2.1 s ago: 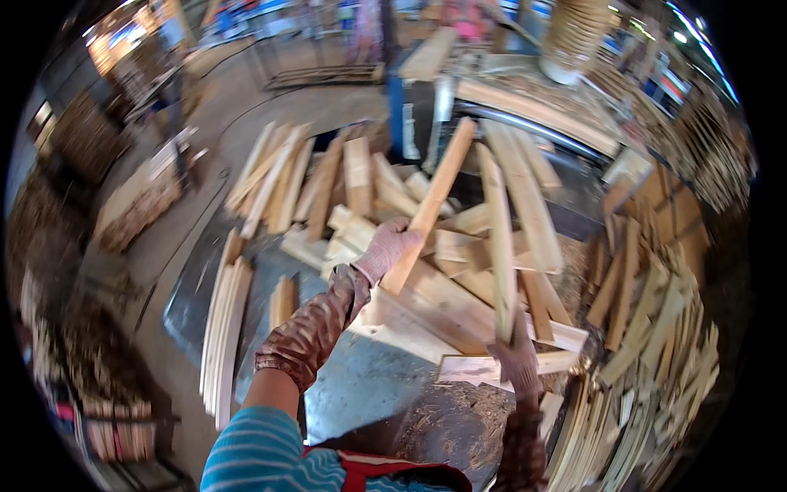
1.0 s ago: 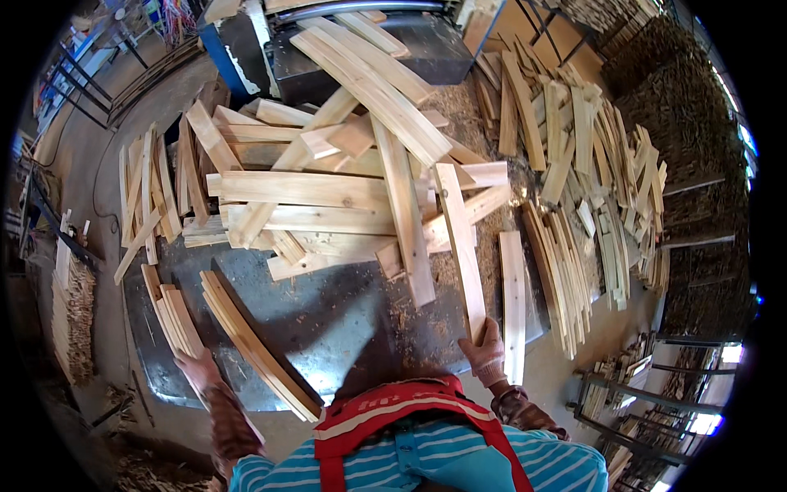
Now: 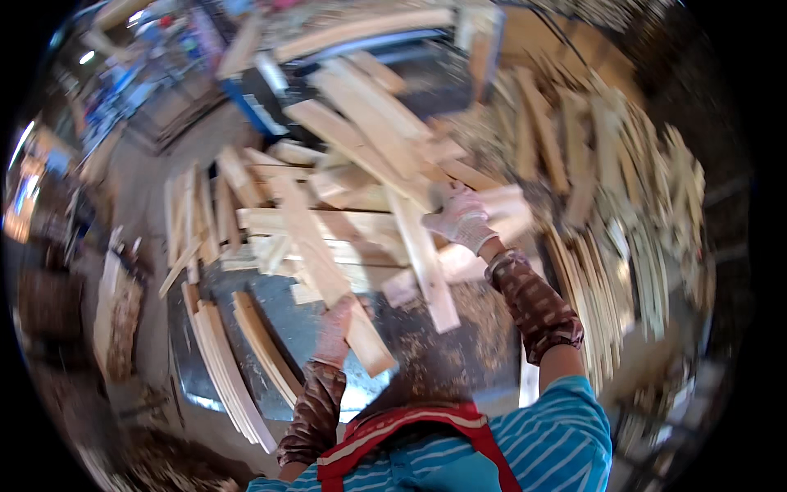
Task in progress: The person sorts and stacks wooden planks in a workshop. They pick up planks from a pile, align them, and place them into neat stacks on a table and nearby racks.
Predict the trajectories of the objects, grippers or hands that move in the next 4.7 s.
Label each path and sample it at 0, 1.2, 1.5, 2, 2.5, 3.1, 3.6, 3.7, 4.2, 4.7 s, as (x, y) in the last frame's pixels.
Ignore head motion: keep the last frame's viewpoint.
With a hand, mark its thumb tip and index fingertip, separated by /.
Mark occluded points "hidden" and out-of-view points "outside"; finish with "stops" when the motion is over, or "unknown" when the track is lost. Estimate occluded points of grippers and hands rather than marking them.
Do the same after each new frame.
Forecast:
pale wooden plank: (326, 271) (348, 146) (350, 161) (362, 225) (356, 279) (305, 370) hidden hidden hidden hidden
pale wooden plank: (422, 258) (422, 258) (422, 258) (420, 242) (418, 229) (350, 320) (331, 344) (326, 340) hidden hidden
bundle of wooden planks: (375, 117) (374, 116) (375, 128) (403, 224) (391, 281) (314, 367) (319, 359) (314, 358) (296, 357) (296, 356)
small stack of wooden planks: (264, 351) (264, 351) (264, 351) (264, 351) (264, 351) (264, 351) (262, 356) (273, 353) (283, 361) (286, 363)
left hand: (349, 297)/(353, 293) (369, 153)/(362, 152) (372, 170)/(360, 162) (389, 274)/(366, 245) (386, 339)/(351, 303) (343, 387)/(316, 383) (306, 386)/(280, 382) (316, 383)/(294, 378) (323, 395)/(311, 383) (258, 383)/(223, 378)
right hand: (432, 224)/(444, 196) (399, 126)/(417, 118) (403, 172)/(413, 177) (419, 309)/(427, 304) (424, 283)/(444, 251) (414, 379)/(409, 345) (341, 386)/(354, 359) (335, 383)/(349, 361) (326, 381)/(342, 364) (327, 386)/(342, 358)

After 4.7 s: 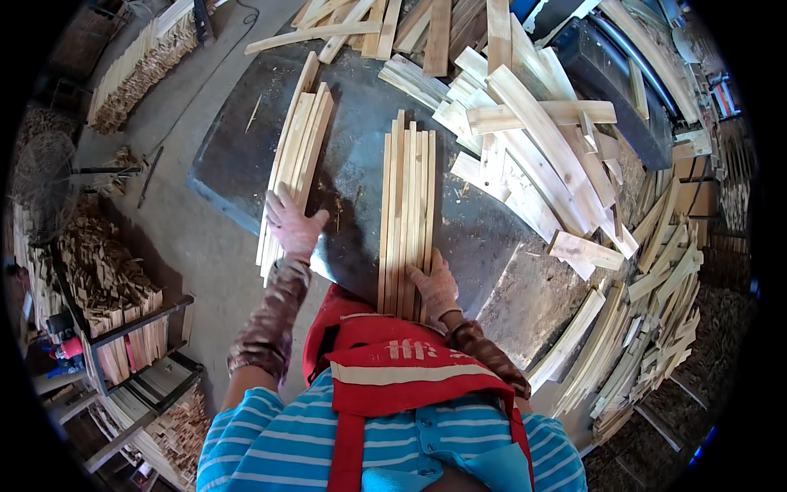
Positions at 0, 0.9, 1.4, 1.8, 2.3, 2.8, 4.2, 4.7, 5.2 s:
bundle of wooden planks: (407, 219) (407, 211) (404, 220) (422, 243) (424, 248) (422, 244) (438, 246) stops
small stack of wooden planks: (391, 219) (390, 209) (385, 216) (402, 232) (405, 242) (403, 236) hidden hidden hidden
wooden plank with dark grain: hidden hidden hidden hidden hidden (634, 116) (597, 146) (590, 239) (416, 190)
bunch of tan wooden planks: hidden hidden hidden hidden hidden hidden (600, 151) (574, 194) (593, 205)
left hand: (323, 216)/(283, 186) (277, 228)/(242, 198) (372, 237)/(345, 214) (423, 273)/(402, 257) (419, 278)/(405, 273) (415, 274)/(401, 264) (578, 146)/(552, 132) (533, 248)/(511, 239) (419, 236)/(418, 221)
right hand: (410, 269)/(437, 250) (396, 260)/(439, 230) (411, 263)/(425, 244) (424, 291)/(443, 267) (436, 293)/(449, 271) (440, 289)/(446, 278) (583, 199)/(590, 191) (570, 285)/(578, 274) (540, 241)/(575, 233)

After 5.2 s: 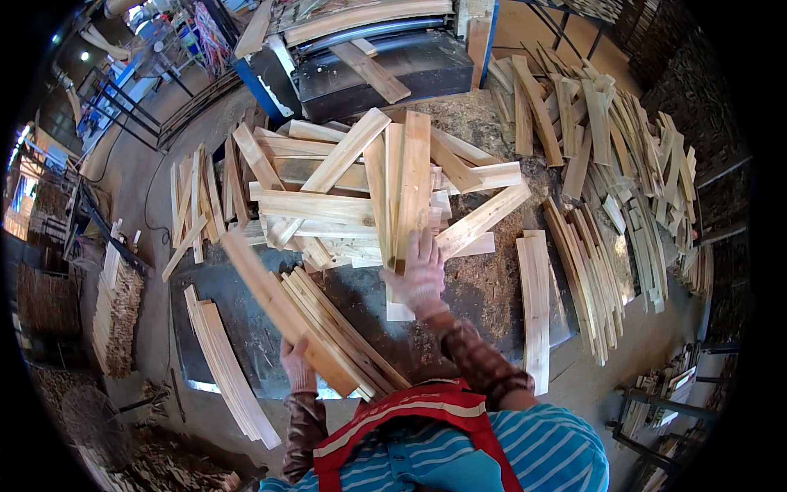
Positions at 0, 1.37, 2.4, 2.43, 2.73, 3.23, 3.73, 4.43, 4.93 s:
bunch of tan wooden planks: (408, 197) (348, 300) (315, 340) (313, 344) (308, 371) (292, 352) (253, 332) (229, 355) hidden
wide pale wooden plank: hidden (457, 206) (317, 291) (315, 294) (286, 333) (295, 324) hidden hidden hidden
light wooden plank: hidden hidden hidden hidden hidden hidden (343, 112) (355, 119) (335, 186)
left hand: (306, 338)/(302, 328) (318, 395)/(318, 369) (339, 367)/(336, 369) (336, 369)/(336, 371) (296, 372)/(311, 359) (321, 375)/(303, 365) (273, 345)/(277, 336) (239, 364)/(223, 371) (343, 253)/(349, 244)
right hand: (388, 272)/(416, 234) (476, 298)/(474, 275) (369, 313)/(373, 311) (367, 316)/(372, 313) (328, 363)/(342, 344) (329, 364)/(326, 331) (313, 386)/(301, 347) (402, 157)/(412, 149) (387, 207)/(395, 190)

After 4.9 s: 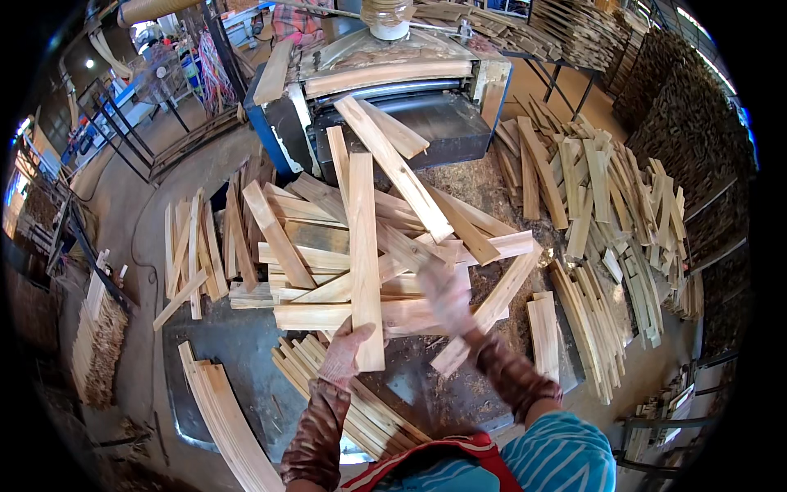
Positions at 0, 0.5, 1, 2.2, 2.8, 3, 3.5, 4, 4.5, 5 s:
light wooden plank: (364, 261) (356, 287) (403, 316) (310, 405) hidden hidden hidden hidden hidden hidden
light wooden plank: (396, 169) (376, 172) hidden (392, 402) (379, 392) stops
broad pale wooden plank: (393, 127) (393, 127) (393, 127) (393, 127) (393, 127) (393, 127) (484, 263) (555, 354) (551, 350) (548, 346)
knotty wooden plank: (489, 310) (489, 310) (489, 310) (489, 310) (489, 310) (489, 310) (489, 310) (490, 301) (393, 295) (338, 261)
left hand: (368, 328)/(371, 316) (359, 358)/(360, 341) (410, 385)/(404, 358) (362, 447)/(346, 439) (322, 386)/(292, 377) (347, 323)/(318, 304) (384, 322)/(376, 303) (444, 372)/(450, 339) (367, 407)/(355, 376) (360, 333)/(368, 320)
right hand: (412, 281)/(418, 263) (419, 243)/(430, 220) (424, 353)/(419, 348) (449, 430)/(434, 411) (404, 380)/(407, 361) (414, 213)/(432, 180) (493, 360)/(515, 330) (534, 374)/(545, 360) (432, 159)/(443, 149) (388, 165)/(401, 143)

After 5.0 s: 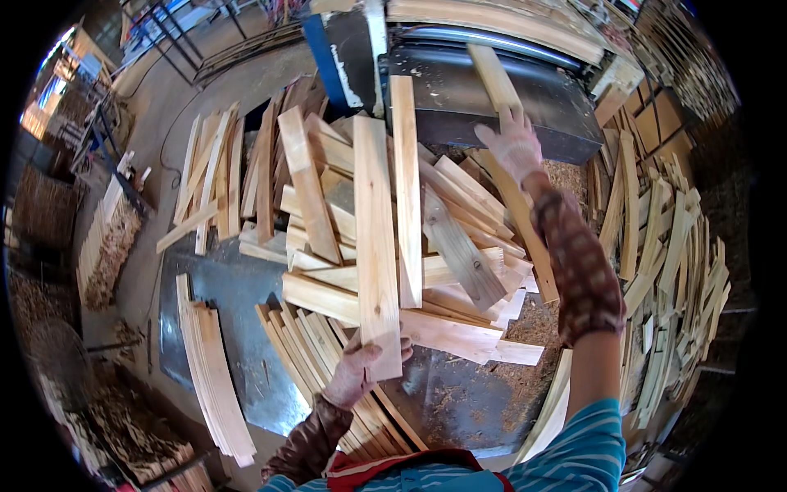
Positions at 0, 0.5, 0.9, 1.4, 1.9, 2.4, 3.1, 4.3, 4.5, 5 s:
knotty wooden plank: (376, 246) (271, 296) (241, 366) (264, 379) (293, 374) (286, 353) hidden hidden hidden hidden
narrow pale wooden slat: (496, 84) (411, 152) (446, 223) (479, 311) (479, 316) (513, 338) stops
gray weathered plank: (457, 246) (458, 257) (459, 264) (459, 272) (454, 304) (449, 288) (260, 228) (252, 178) hidden hidden
pale knotty plank: hidden hidden hidden hidden hidden hidden (376, 298) (381, 314) (397, 319) (365, 348)
left hand: (378, 349)/(392, 325) (302, 396)/(295, 377) (258, 421)/(255, 418) (287, 421)/(290, 412) (338, 435)/(329, 419) (324, 411)/(305, 396) (310, 306)/(297, 293) (290, 398)/(293, 396) (311, 400)/(310, 393) (346, 394)/(340, 375)
right hand: (473, 134)/(495, 112) (412, 223)/(434, 175) (472, 285)/(495, 238) (488, 368)/(509, 344) (492, 375)/(506, 361) (454, 372)/(487, 344) (426, 358)/(446, 325) (440, 335)/(448, 325) (449, 343)/(453, 336) (392, 397)/(387, 392)

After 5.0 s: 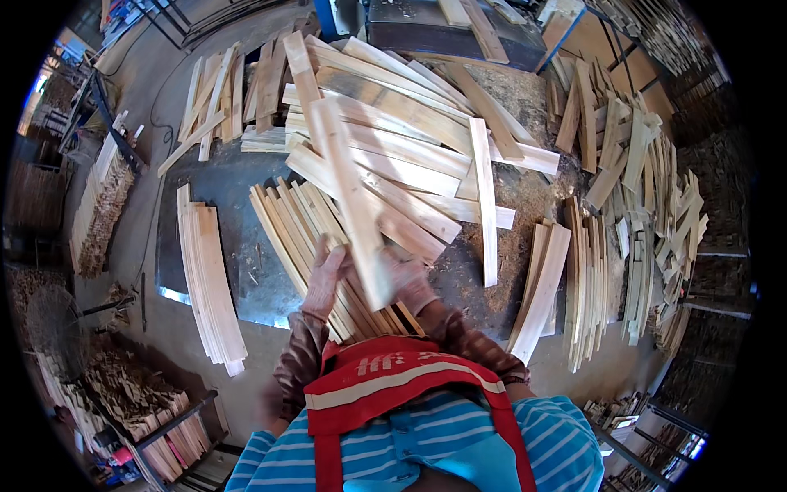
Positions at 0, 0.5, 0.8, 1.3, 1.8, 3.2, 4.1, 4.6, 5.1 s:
bundle of wooden planks: (322, 256) (322, 256) (322, 256) (322, 256) (322, 256) (322, 256) (329, 260) (310, 263) (309, 265)
pale pinkish plank: (375, 212) (363, 208) (362, 225) (315, 217) (334, 222) (408, 195) (349, 235) (338, 246) (335, 245)
pale knotty plank: (350, 203) (274, 252) (289, 240) (289, 247) (288, 254) (222, 289) stops
brown and cream plank: (303, 80) (303, 80) (303, 80) (303, 80) (303, 80) (296, 120) (273, 76) stops
left hand: (334, 253)/(328, 241) (289, 277)/(298, 275) (297, 266)/(307, 263) (339, 259)/(336, 244) (296, 280)/(301, 272) (327, 158)/(298, 149) (311, 305)/(305, 291) (289, 294)/(288, 294) (271, 302)/(275, 294)
right hand: (377, 254)/(372, 254) (393, 241)/(396, 217) (391, 279)/(392, 254) (365, 304)/(369, 271) (350, 240)/(349, 241) (435, 231)/(442, 217) (390, 278)/(395, 246) (356, 287)/(367, 274) (319, 294)/(326, 261)

